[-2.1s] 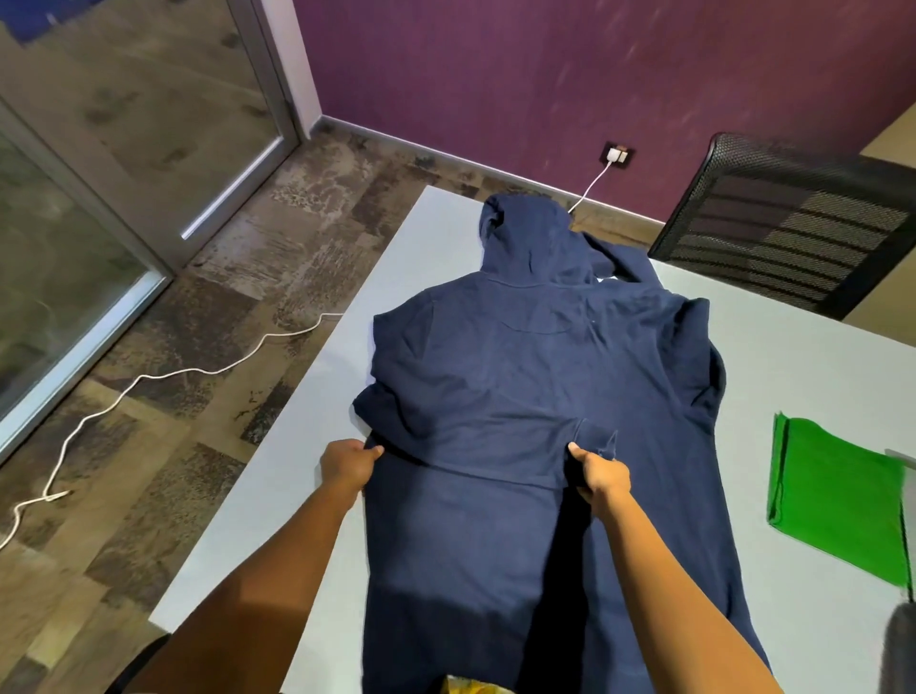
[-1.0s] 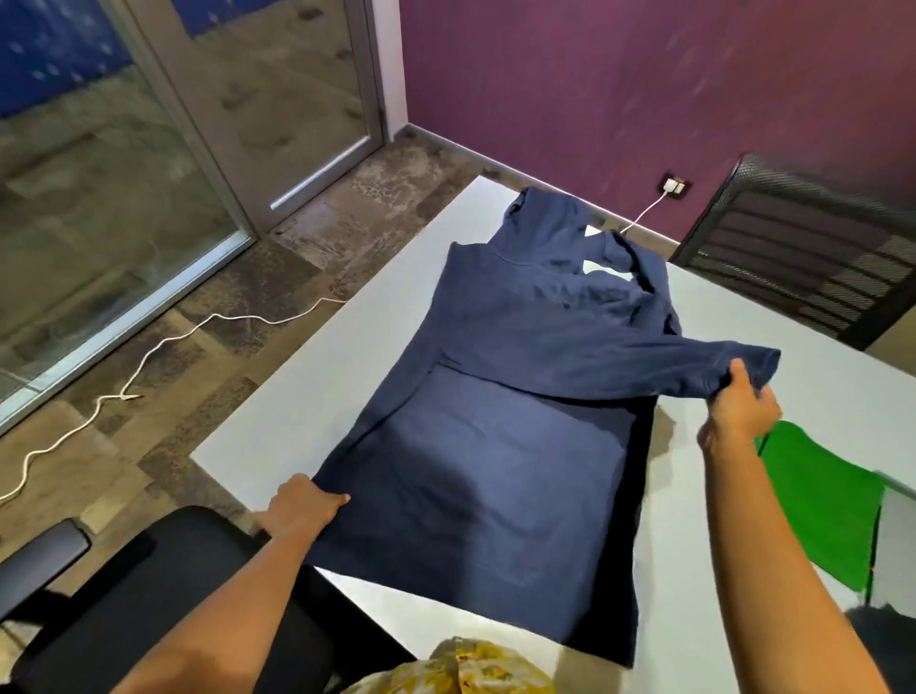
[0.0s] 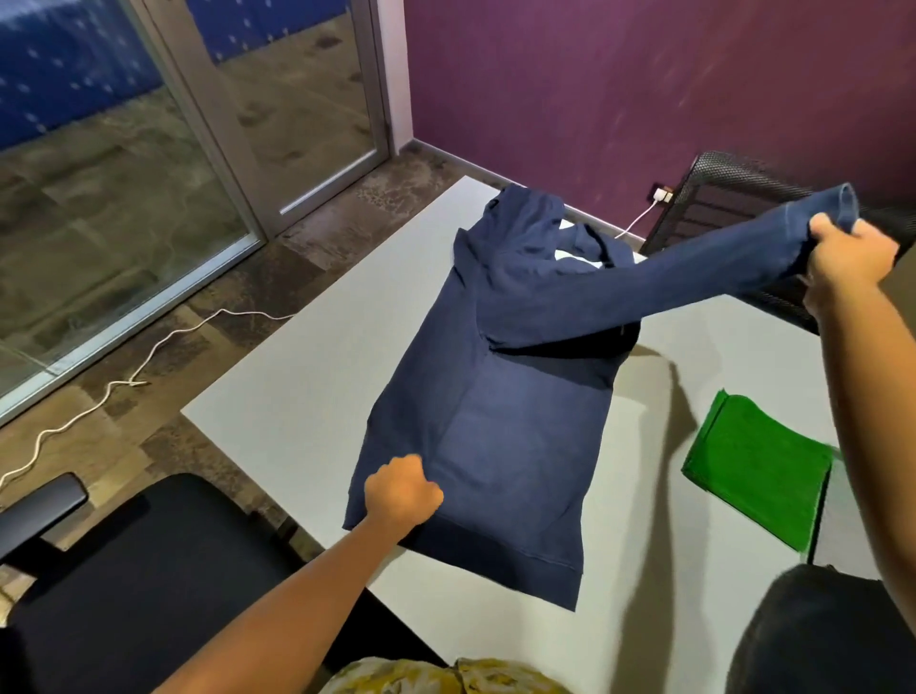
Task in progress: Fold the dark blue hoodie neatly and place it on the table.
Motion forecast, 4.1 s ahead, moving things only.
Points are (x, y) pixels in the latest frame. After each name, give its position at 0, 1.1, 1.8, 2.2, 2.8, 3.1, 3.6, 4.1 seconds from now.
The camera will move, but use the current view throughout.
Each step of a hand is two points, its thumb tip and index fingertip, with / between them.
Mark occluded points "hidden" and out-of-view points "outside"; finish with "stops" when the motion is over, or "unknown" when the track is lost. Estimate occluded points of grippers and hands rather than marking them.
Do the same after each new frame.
dark blue hoodie: (508, 379) (508, 371) (496, 374) (510, 356) (514, 345) (518, 345) (517, 353) (505, 364)
left hand: (427, 486)/(418, 484) (379, 506)/(378, 502) (368, 489)/(347, 477) (407, 371)/(396, 361) (459, 273)/(446, 255) (468, 265)/(457, 269) (466, 286)/(448, 271) (438, 386)/(420, 379)
right hand: (815, 220)/(829, 238) (385, 521)/(363, 515) (488, 455)/(467, 451) (498, 376)/(506, 374) (491, 346)/(516, 365) (499, 347)/(492, 352) (509, 363)/(522, 359) (500, 408)/(537, 395)

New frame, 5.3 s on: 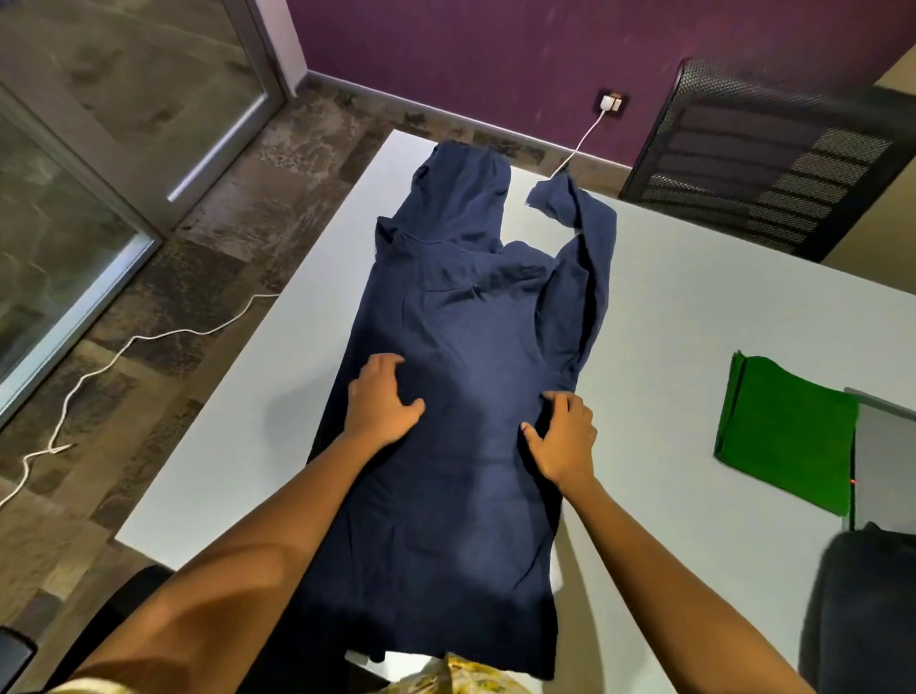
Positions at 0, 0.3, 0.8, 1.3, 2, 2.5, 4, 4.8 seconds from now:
dark blue hoodie: (458, 393) (462, 392) (465, 362) (464, 362) (469, 359) (469, 357) (472, 436) (389, 427)
left hand: (423, 401)/(401, 362) (479, 392)/(473, 332) (489, 394)/(493, 316) (489, 392)/(493, 314) (490, 393)/(494, 315) (490, 392)/(493, 313) (528, 298)/(526, 290) (103, 286)/(116, 265)
right hand: (523, 426)/(546, 400) (559, 341)/(569, 326) (605, 268)/(649, 260) (705, 321)/(699, 338) (673, 282)/(676, 272) (788, 270)/(785, 284) (514, 598)/(544, 583) (358, 607)/(361, 572)

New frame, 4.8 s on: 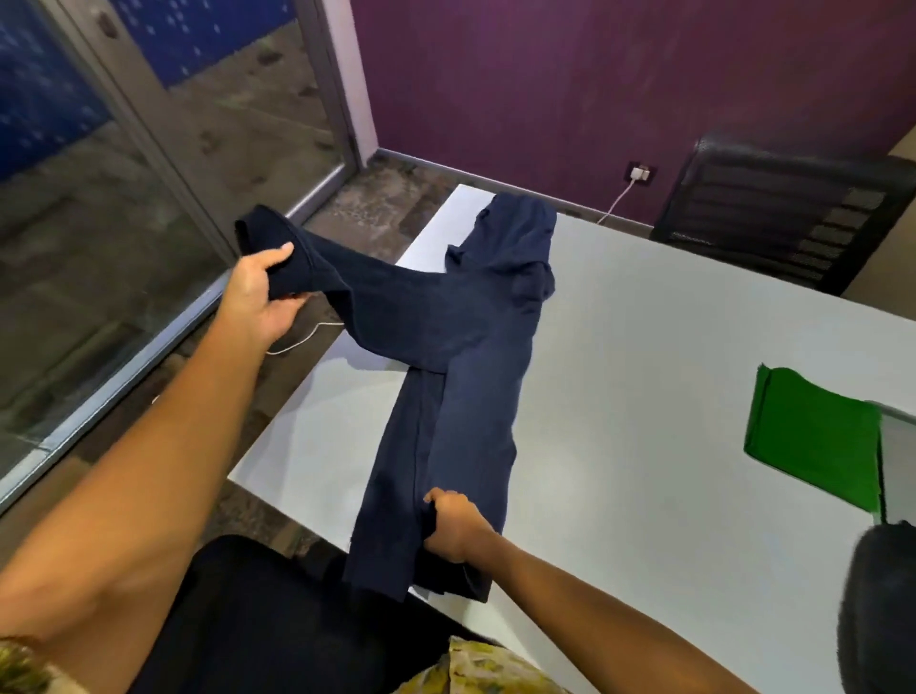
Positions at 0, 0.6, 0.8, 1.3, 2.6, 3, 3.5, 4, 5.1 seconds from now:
dark blue hoodie: (465, 379) (454, 386) (458, 391) (462, 394) (464, 349) (475, 325) (481, 324) (484, 307) (474, 344)
left hand: (295, 252)/(296, 244) (345, 275)/(337, 246) (343, 315)/(331, 290) (404, 565)/(431, 560) (465, 408)/(468, 375) (462, 369)/(501, 326) (462, 365)/(504, 319) (462, 365)/(504, 319) (462, 304)/(449, 318)
right hand: (428, 537)/(429, 512) (389, 564)/(400, 513) (437, 495)/(435, 485) (482, 454)/(477, 474) (498, 323)/(495, 329) (532, 238)/(529, 240) (523, 224)/(548, 236) (518, 180)/(516, 190) (518, 333)/(503, 324)

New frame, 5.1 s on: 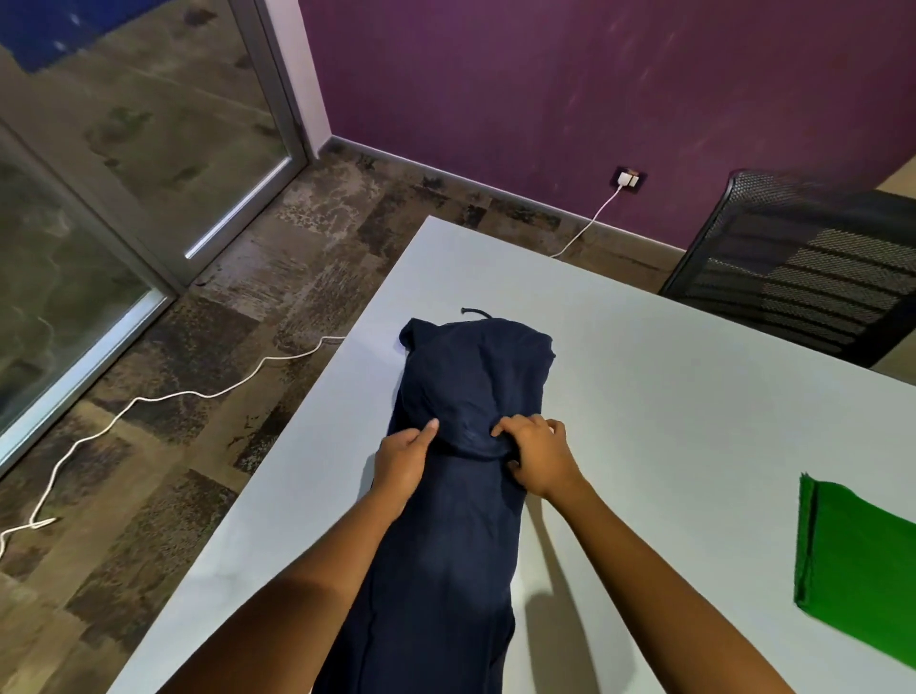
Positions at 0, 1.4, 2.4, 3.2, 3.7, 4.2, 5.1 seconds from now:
dark blue hoodie: (458, 479) (439, 588) outside outside outside outside (444, 599)
left hand: (440, 425)/(423, 453) (399, 643)/(350, 606) outside outside outside outside (403, 579)/(391, 548)
right hand: (515, 454)/(495, 438) (506, 631)/(500, 587) outside outside outside outside (440, 541)/(423, 517)

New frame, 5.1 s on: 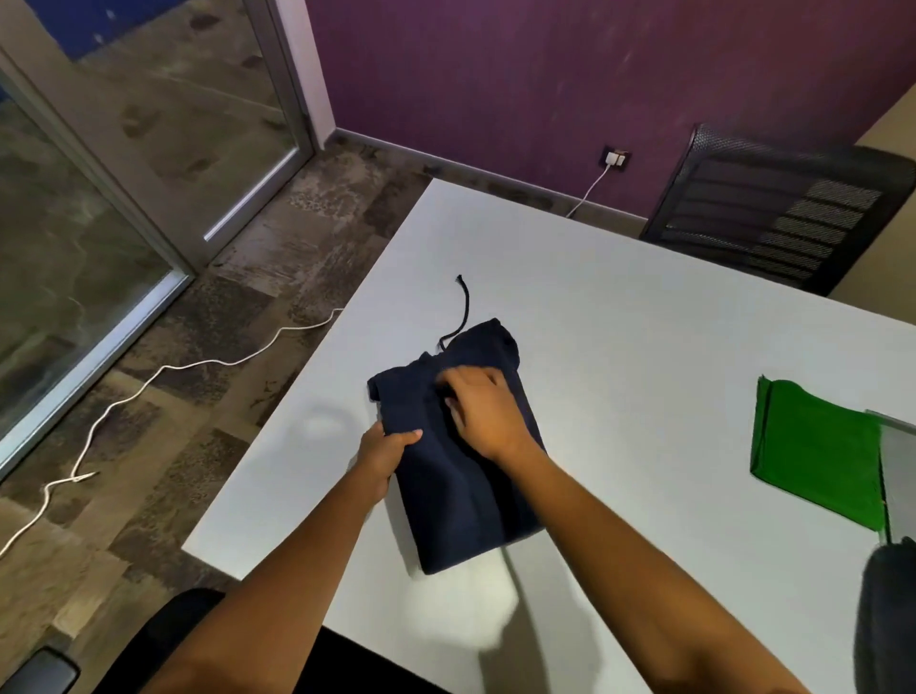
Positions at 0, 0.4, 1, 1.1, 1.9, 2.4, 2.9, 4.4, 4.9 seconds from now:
dark blue hoodie: (458, 451) (463, 441) (458, 439) (458, 438) (463, 439) (464, 466) (477, 433) (393, 403) (385, 404)
left hand: (425, 439)/(414, 423) (415, 417)/(407, 392) (415, 420)/(361, 396) (440, 432)/(404, 385) (469, 477)/(453, 404) (534, 433)/(444, 394) (478, 388)/(491, 403) (369, 395)/(329, 377) (406, 434)/(379, 390)
right hand: (455, 400)/(440, 384) (461, 447)/(468, 404) (473, 442)/(486, 402) (475, 442)/(494, 403) (476, 438)/(534, 413) (483, 444)/(500, 429) (456, 469)/(463, 415) (430, 406)/(449, 403) (433, 421)/(460, 416)

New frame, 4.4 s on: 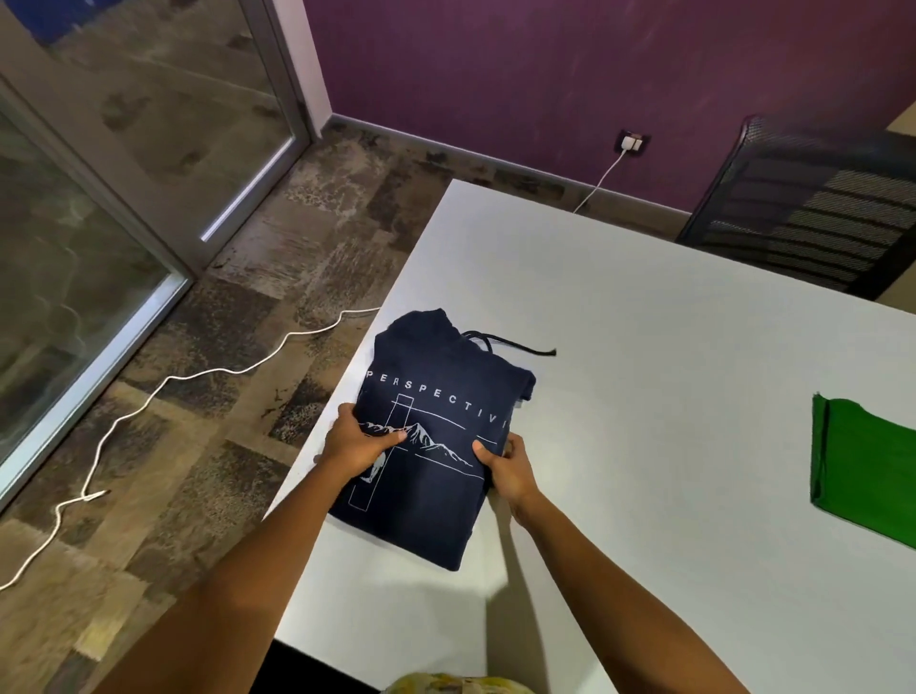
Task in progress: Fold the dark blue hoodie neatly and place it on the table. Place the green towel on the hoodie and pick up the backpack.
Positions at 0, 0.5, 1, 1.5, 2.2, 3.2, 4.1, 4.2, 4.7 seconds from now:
folded green towel: (867, 467) (867, 467) (867, 467) (867, 467) (867, 473) (731, 549) (627, 542) (588, 519) (433, 420)
left hand: (408, 434)/(360, 412) (452, 480)/(417, 428) (501, 485)/(463, 428) (637, 539)/(609, 469) (655, 591)/(646, 521) (744, 549)/(675, 526) (605, 537)/(612, 530) (566, 509)/(570, 504) (385, 419)/(370, 388)
right hand: (474, 444)/(491, 437) (477, 459)/(503, 450) (535, 495)/(534, 489) (724, 557)/(717, 550) (800, 533)/(826, 507) (793, 578)/(833, 564) (696, 530)/(687, 538) (665, 513)/(656, 517) (489, 422)/(498, 417)

